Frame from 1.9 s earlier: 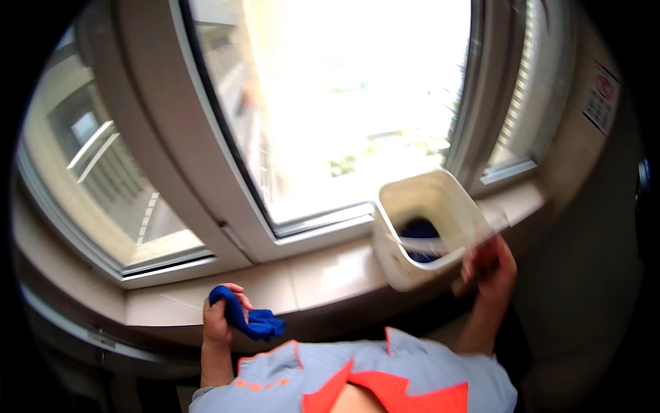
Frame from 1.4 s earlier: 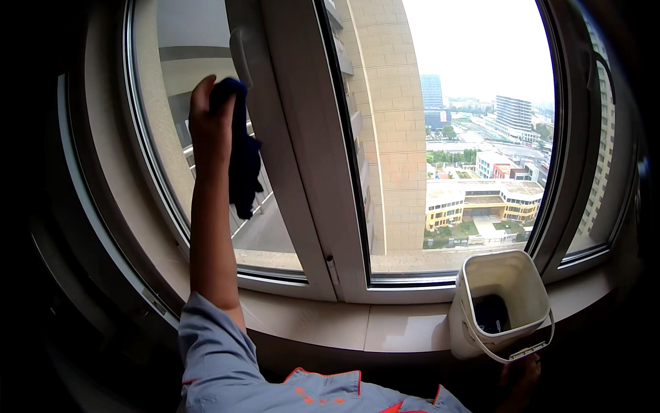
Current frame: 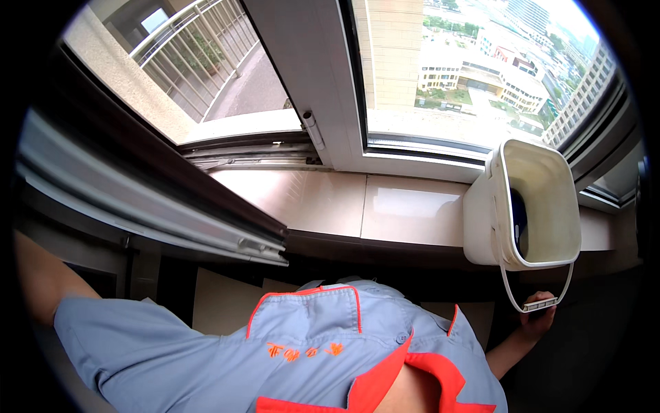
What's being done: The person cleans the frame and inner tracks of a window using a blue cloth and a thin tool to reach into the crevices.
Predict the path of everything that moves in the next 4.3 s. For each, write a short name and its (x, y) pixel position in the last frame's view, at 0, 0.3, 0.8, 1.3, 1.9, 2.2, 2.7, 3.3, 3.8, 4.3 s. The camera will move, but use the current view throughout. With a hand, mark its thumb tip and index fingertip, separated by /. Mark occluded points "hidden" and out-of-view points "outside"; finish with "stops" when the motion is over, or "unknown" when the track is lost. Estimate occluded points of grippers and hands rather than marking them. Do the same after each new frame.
blue cloth: hidden hidden hidden (81, 368) (232, 150) (263, 165) (234, 170) (210, 171) stops
brown-handled screwdriver: (547, 312) (544, 305) hidden hidden (417, 226) (423, 228) (416, 209) (427, 214) (436, 219) (434, 216)
hinged glass window sash: (129, 170) (101, 197) (91, 233) (103, 208) stops
right hand: (556, 307)/(540, 297) (550, 297)/(539, 294) (419, 304)/(418, 311) (376, 281)/(386, 286) (400, 219)/(390, 238) (409, 220)/(397, 235) (404, 203)/(393, 219) (418, 208)/(406, 221) (432, 209)/(420, 221) (430, 207)/(417, 220)

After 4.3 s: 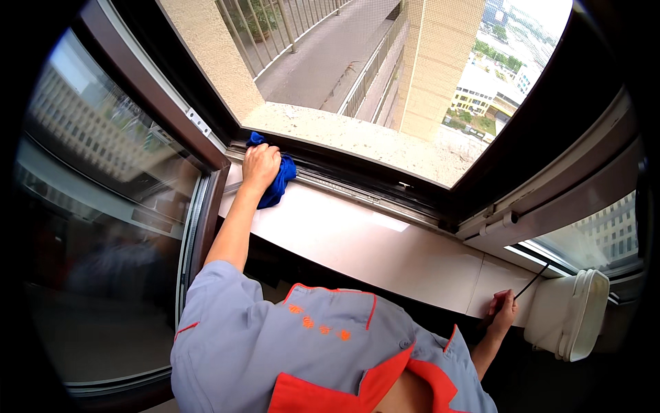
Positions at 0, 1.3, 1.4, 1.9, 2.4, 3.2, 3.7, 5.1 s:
blue cloth: (276, 178) (262, 181) (262, 180) (271, 177) (267, 187) (358, 198) (373, 206) (296, 195)
left hand: (272, 150)/(270, 151) (268, 149)/(261, 154) (263, 149)/(256, 152) (326, 172)/(323, 169) (267, 147)/(264, 151) (419, 208)/(429, 201) (433, 214)/(447, 203) (269, 148)/(264, 150)

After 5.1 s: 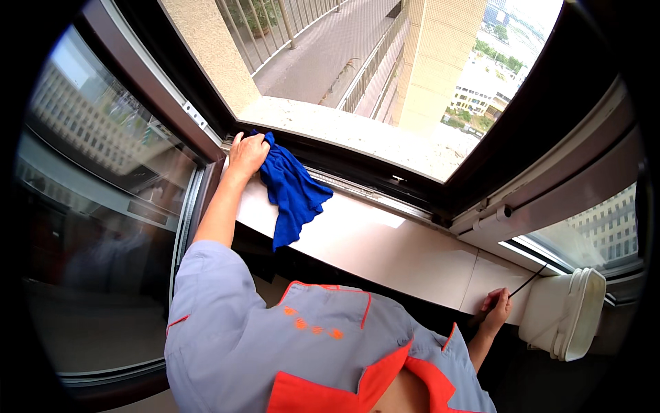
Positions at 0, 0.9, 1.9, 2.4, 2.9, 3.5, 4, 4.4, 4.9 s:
blue cloth: (292, 188) (270, 181) (360, 199) (362, 199) (362, 196) (366, 196) (362, 196) (361, 196) (366, 201)
left hand: (266, 141)/(261, 143) (245, 136)/(237, 141) (419, 217)/(436, 207) (423, 217)/(440, 212) (424, 215)/(440, 210) (426, 216)/(438, 210) (422, 216)/(433, 209) (423, 217)/(433, 210) (429, 219)/(442, 213)

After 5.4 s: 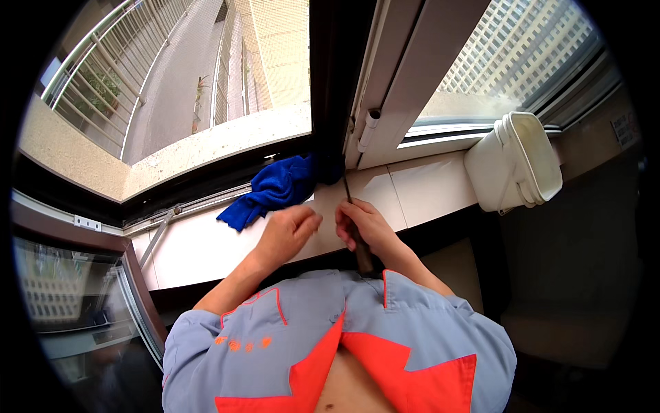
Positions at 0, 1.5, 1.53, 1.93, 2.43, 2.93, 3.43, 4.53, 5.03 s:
blue cloth: (280, 186) (274, 178) (277, 175) (266, 195) (264, 192) (280, 169) (276, 177) (258, 187) (241, 200)
brown-handled screwdriver: (353, 219) (282, 186) (284, 184) (275, 172) (264, 165) (247, 186) (255, 206) (409, 203) (401, 200)
left hand: (315, 217)/(313, 224) (256, 197)/(264, 190) (255, 195)/(264, 188) (245, 169)/(255, 173) (234, 155)/(244, 163) (217, 191)/(225, 189) (229, 223)/(233, 212) (295, 184)/(302, 171) (278, 190)/(282, 176)
right hand: (342, 202)/(339, 219) (289, 186)/(297, 181) (288, 183)/(297, 178) (280, 177)/(289, 173) (271, 171)/(281, 167) (251, 192)/(260, 186) (261, 204)/(269, 200) (389, 187)/(382, 200) (386, 183)/(374, 199)

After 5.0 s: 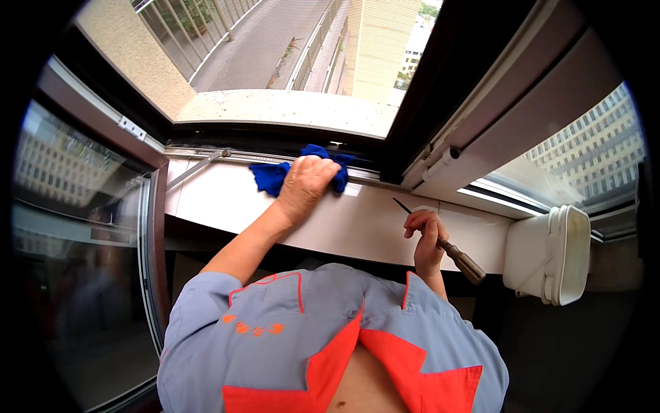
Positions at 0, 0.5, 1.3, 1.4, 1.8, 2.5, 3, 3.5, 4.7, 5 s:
blue cloth: (289, 172) (282, 138) (264, 166) (267, 170) (284, 177) (267, 174) (210, 163) (184, 163) (194, 163) (191, 155)
brown-handled screwdriver: (437, 240) (430, 238) (303, 157) (301, 159) (323, 172) (301, 166) (246, 156) (196, 151) (224, 155) (201, 153)
left hand: (327, 178)/(337, 166) (255, 114)/(258, 103) (265, 177)/(265, 153) (267, 166)/(264, 141) (284, 163)/(283, 155) (248, 191)/(243, 175) (228, 199)/(224, 187) (233, 199)/(226, 187) (205, 152)/(189, 142) (211, 171)/(196, 157)
right hand: (431, 218)/(414, 227) (418, 217)/(398, 222) (276, 148)/(269, 154) (274, 151)/(267, 152) (343, 201)/(334, 169) (322, 181)/(306, 171) (263, 163)/(250, 155) (209, 154)/(200, 150) (245, 166)/(233, 152) (212, 160)/(206, 154)

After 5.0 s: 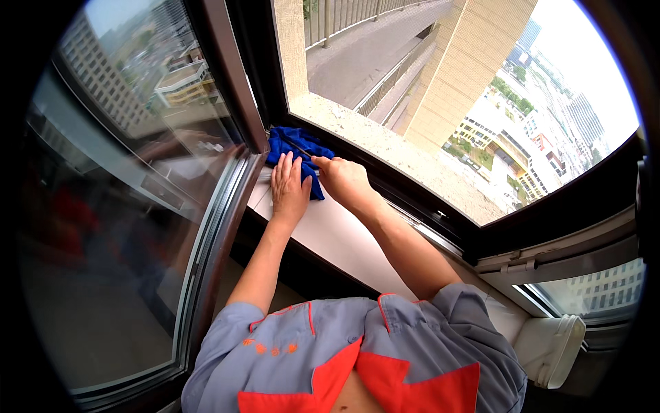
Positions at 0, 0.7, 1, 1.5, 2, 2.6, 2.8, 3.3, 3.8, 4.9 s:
blue cloth: (297, 153) (294, 156) (294, 152) (299, 164) (299, 165) (312, 175) (312, 176) (307, 172) (309, 171) (309, 177)
brown-handled screwdriver: (312, 158) (311, 157) (304, 149) (329, 170) (318, 160) (328, 158) (323, 149) (308, 137) stops
left hand: (308, 178)/(298, 157) (303, 179)/(305, 168) (305, 179)/(307, 169) (317, 202)/(319, 200) (318, 214)/(321, 214) (340, 238)/(344, 237) (336, 234)/(339, 232) (337, 235)/(341, 232) stops
right hand: (321, 172)/(316, 162) (319, 166)/(314, 159) (311, 158)/(309, 153) (343, 187)/(335, 176) (328, 173)/(321, 164) (333, 172)/(329, 160) (329, 158)/(324, 153) (317, 144)/(310, 140) (315, 145)/(308, 139) (311, 142)/(308, 142)

